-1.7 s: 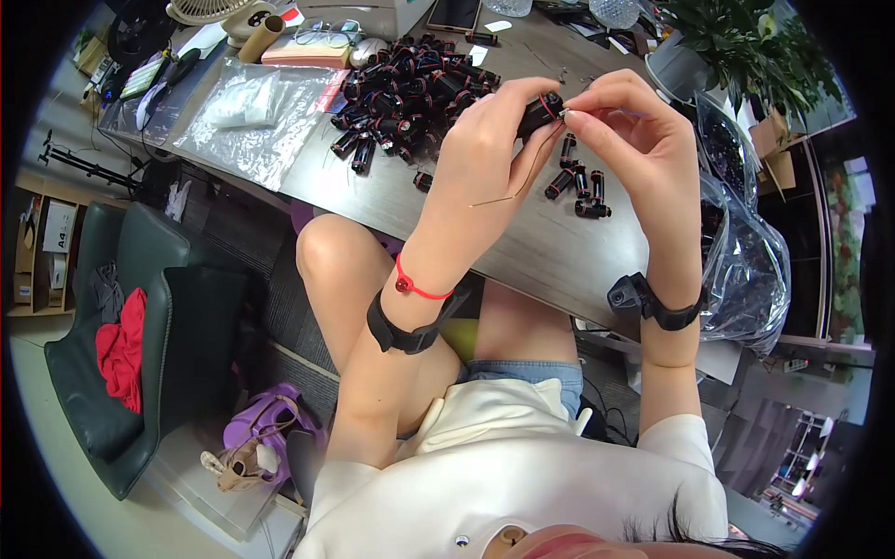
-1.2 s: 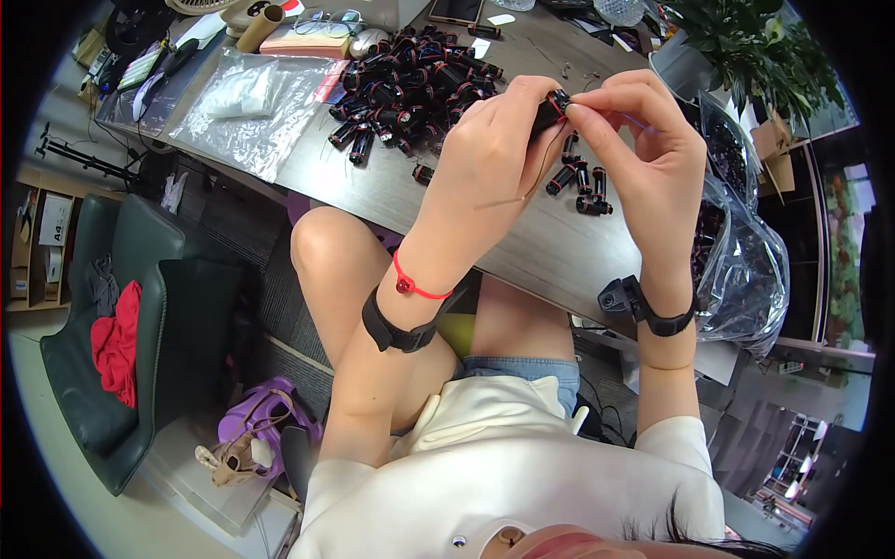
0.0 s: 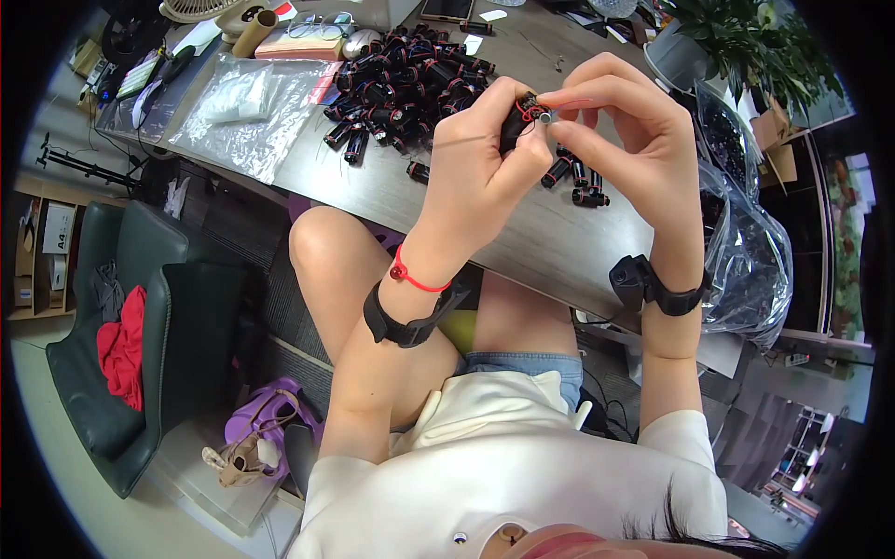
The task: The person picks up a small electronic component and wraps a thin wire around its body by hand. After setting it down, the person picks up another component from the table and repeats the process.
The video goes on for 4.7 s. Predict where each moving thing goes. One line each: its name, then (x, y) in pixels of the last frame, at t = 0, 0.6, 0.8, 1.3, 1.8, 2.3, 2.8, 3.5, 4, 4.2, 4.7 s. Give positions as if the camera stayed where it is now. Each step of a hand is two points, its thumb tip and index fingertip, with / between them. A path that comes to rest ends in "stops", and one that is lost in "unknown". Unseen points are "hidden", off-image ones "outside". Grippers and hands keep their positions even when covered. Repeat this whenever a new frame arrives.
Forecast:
black cylindrical component with red rings: (516, 123) (514, 97) (503, 90) (510, 92) (499, 103) (499, 109) (515, 114) (524, 94) (517, 99) (513, 95) (508, 101)
thin colored wires with small metal sensor: (540, 116) (549, 99) (537, 87) (541, 90) (526, 107) (523, 120) (530, 98) (563, 101) (551, 89) (547, 83) (541, 88)
left hand: (539, 130)/(539, 117) (536, 113)/(538, 60) (538, 114)/(516, 59) (539, 113)/(522, 60) (514, 97)/(516, 65) (467, 70)/(538, 85) (498, 88)/(541, 99) (545, 102)/(530, 69) (531, 104)/(528, 67) (527, 104)/(521, 67) (516, 108)/(515, 70)
right hand: (563, 128)/(547, 107) (586, 109)/(588, 95) (565, 118)/(572, 105) (551, 112)/(551, 97) (538, 116)/(545, 99) (532, 114)/(539, 79) (539, 112)/(545, 89) (577, 110)/(578, 94) (568, 106)/(557, 86) (564, 106)/(554, 84) (568, 114)/(554, 95)

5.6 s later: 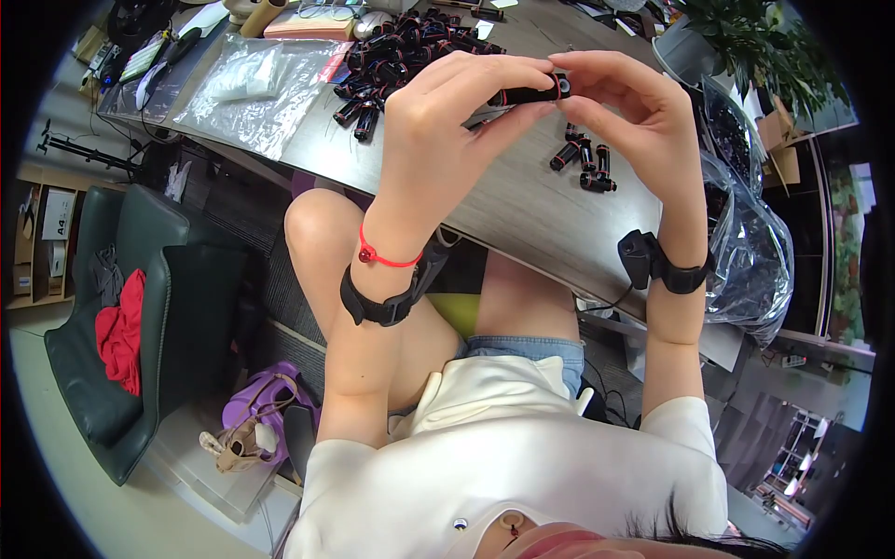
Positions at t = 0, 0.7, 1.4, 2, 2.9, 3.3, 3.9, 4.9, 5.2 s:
black cylindrical component with red rings: (529, 94) (527, 78) (528, 83) (529, 61) (549, 72) (529, 67) (539, 79) (540, 87) (524, 86)
thin colored wires with small metal sensor: (564, 87) (556, 79) (559, 86) (568, 64) (584, 71) (564, 73) (565, 81) (570, 93) (550, 86)
left hand: (535, 103)/(541, 75) (520, 87)/(522, 75) (524, 90)/(522, 79) (522, 82)/(524, 53) (538, 76)/(545, 69) (519, 81)/(531, 63) (517, 96)/(535, 79) (533, 97)/(534, 82) (522, 97)/(511, 84)
right hand: (567, 105)/(554, 68) (574, 93)/(567, 63) (574, 102)/(569, 72) (609, 94)/(602, 55) (644, 95)/(635, 73) (622, 79)/(608, 55) (609, 92)/(587, 72) (583, 107)/(569, 74) (582, 107)/(572, 79)

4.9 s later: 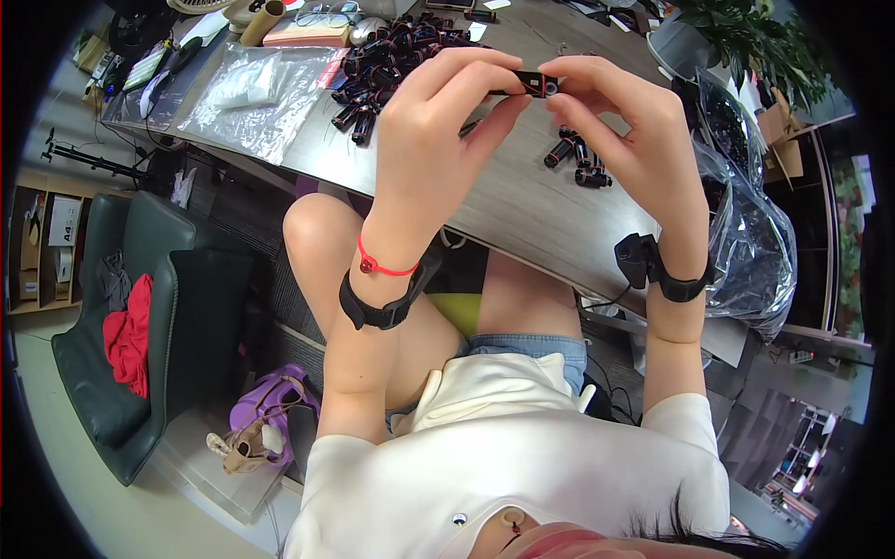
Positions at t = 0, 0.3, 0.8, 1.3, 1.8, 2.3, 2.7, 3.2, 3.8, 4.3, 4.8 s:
black cylindrical component with red rings: (520, 84) (506, 84) (500, 82) (511, 65) (519, 79) (494, 76) (499, 73) (493, 71) (500, 78) stops
thin colored wires with small metal sensor: (550, 88) (531, 82) (528, 80) (536, 70) (546, 93) (532, 76) (539, 68) (530, 73) (535, 77) (537, 87) (534, 90)
left hand: (514, 94)/(513, 79) (505, 95)/(494, 83) (492, 83)/(483, 72) (469, 67)/(463, 58) (469, 61)/(464, 32) (505, 92)/(503, 66) (496, 86)/(502, 64) (485, 88)/(493, 70) (488, 93)/(500, 76) (495, 97)/(494, 82) (491, 98)/(490, 86)
right hand: (564, 101)/(548, 70) (564, 101)/(552, 74) (542, 99)/(540, 81) (536, 77)/(535, 54) (546, 88)/(548, 79) (554, 91)/(546, 58) (589, 65)/(573, 48) (578, 77)/(551, 57) (574, 78)/(549, 62) (552, 96)/(530, 66) (546, 95)/(529, 69)

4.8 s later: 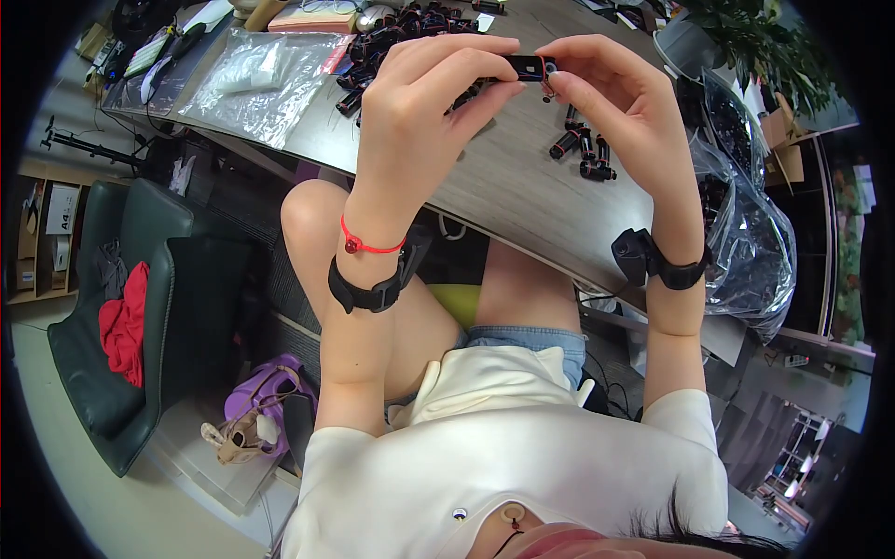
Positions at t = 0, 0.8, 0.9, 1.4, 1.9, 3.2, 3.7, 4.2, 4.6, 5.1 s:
black cylindrical component with red rings: (515, 68) (511, 66) (511, 66) (503, 68) (492, 68) (519, 74) (498, 95) (497, 106) (490, 99) (490, 93)
thin colored wires with small metal sensor: (547, 77) (544, 75) (543, 75) (532, 67) (519, 72) (543, 68) (526, 85) (528, 98) (515, 86) (506, 84)
left hand: (503, 83)/(503, 70) (501, 78)/(501, 60) (502, 77)/(502, 59) (507, 77)/(505, 66) (481, 57)/(467, 55) (532, 69)/outside (547, 106)/(474, 5) (533, 116)/(486, 13) (535, 101)/(469, 11) (528, 90)/(452, 45)
right hand: (558, 83)/(542, 57) (556, 81)/(544, 53) (555, 82)/(543, 53) (552, 83)/(543, 51) (552, 97)/(535, 85) (575, 75)/(570, 66) (558, 84)/(555, 77) (551, 100)/(547, 89) (543, 90)/(539, 78) (559, 91)/(546, 79)

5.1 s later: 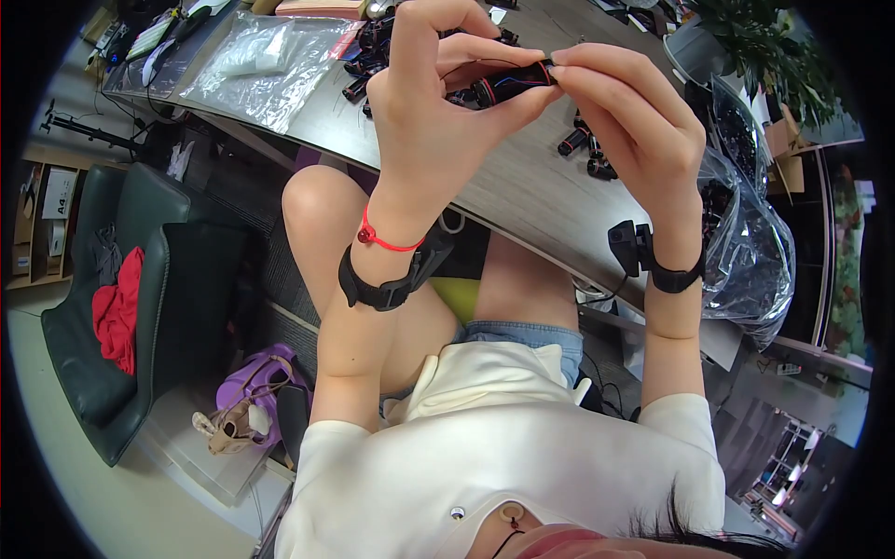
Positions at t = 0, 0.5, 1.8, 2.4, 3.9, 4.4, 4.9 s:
black cylindrical component with red rings: (512, 82) (523, 85) (546, 83) (568, 69) (549, 103) (547, 93) (542, 86)
thin colored wires with small metal sensor: (529, 75) (539, 78) (560, 88) (583, 78) (574, 98) (572, 83) (564, 67)
left hand: (549, 83)/(478, 31) (564, 89)/(478, 53) (542, 97)/(546, 74) (543, 81)/(559, 65) (554, 113)/(574, 78) (559, 99)/(581, 61) (550, 90)/(558, 48)
right hand: (580, 87)/(569, 73) (589, 85)/(571, 67) (595, 94)/(575, 84) (605, 90)/(596, 81) (590, 104)/(569, 96) (587, 91)/(565, 86) (575, 78)/(563, 52)

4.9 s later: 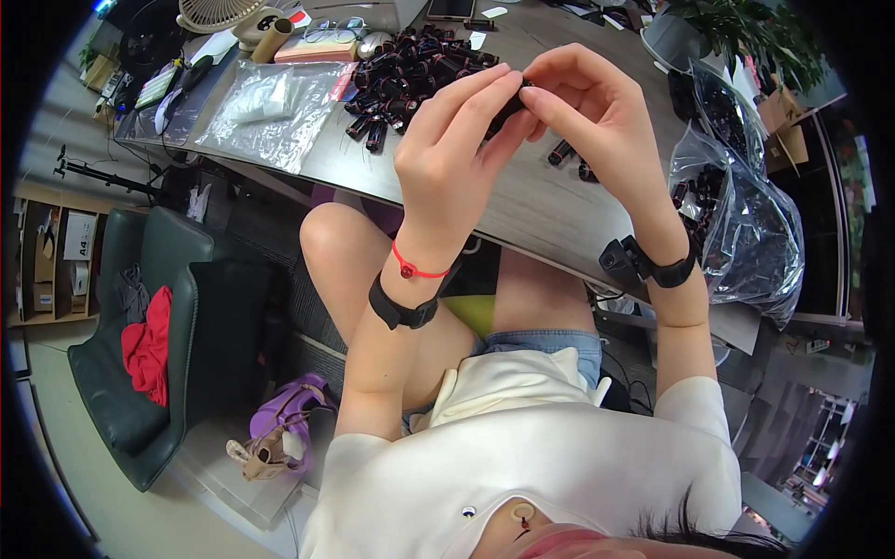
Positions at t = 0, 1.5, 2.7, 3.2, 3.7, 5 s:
black cylindrical component with red rings: (505, 109) (430, 61) hidden hidden hidden hidden
black cylindrical component with red rings: (559, 152) (559, 152) (568, 155) (542, 91) (499, 77) (544, 92)
thin colored wires with small metal sensor: (586, 62) (586, 62) (584, 64) (623, 16) (545, 100) (548, 100)
left hand: (516, 110)/(511, 72) (447, 50)/(449, 36) (554, 171)/(564, 145) (571, 113)/(538, 70) (517, 69)/(506, 68) (557, 102)/(553, 67)
right hand: (531, 96)/(519, 74) (602, 108)/(597, 104) (588, 55)/(591, 53) (654, 15)/(645, 7) (563, 87)/(554, 70) (566, 91)/(567, 75)

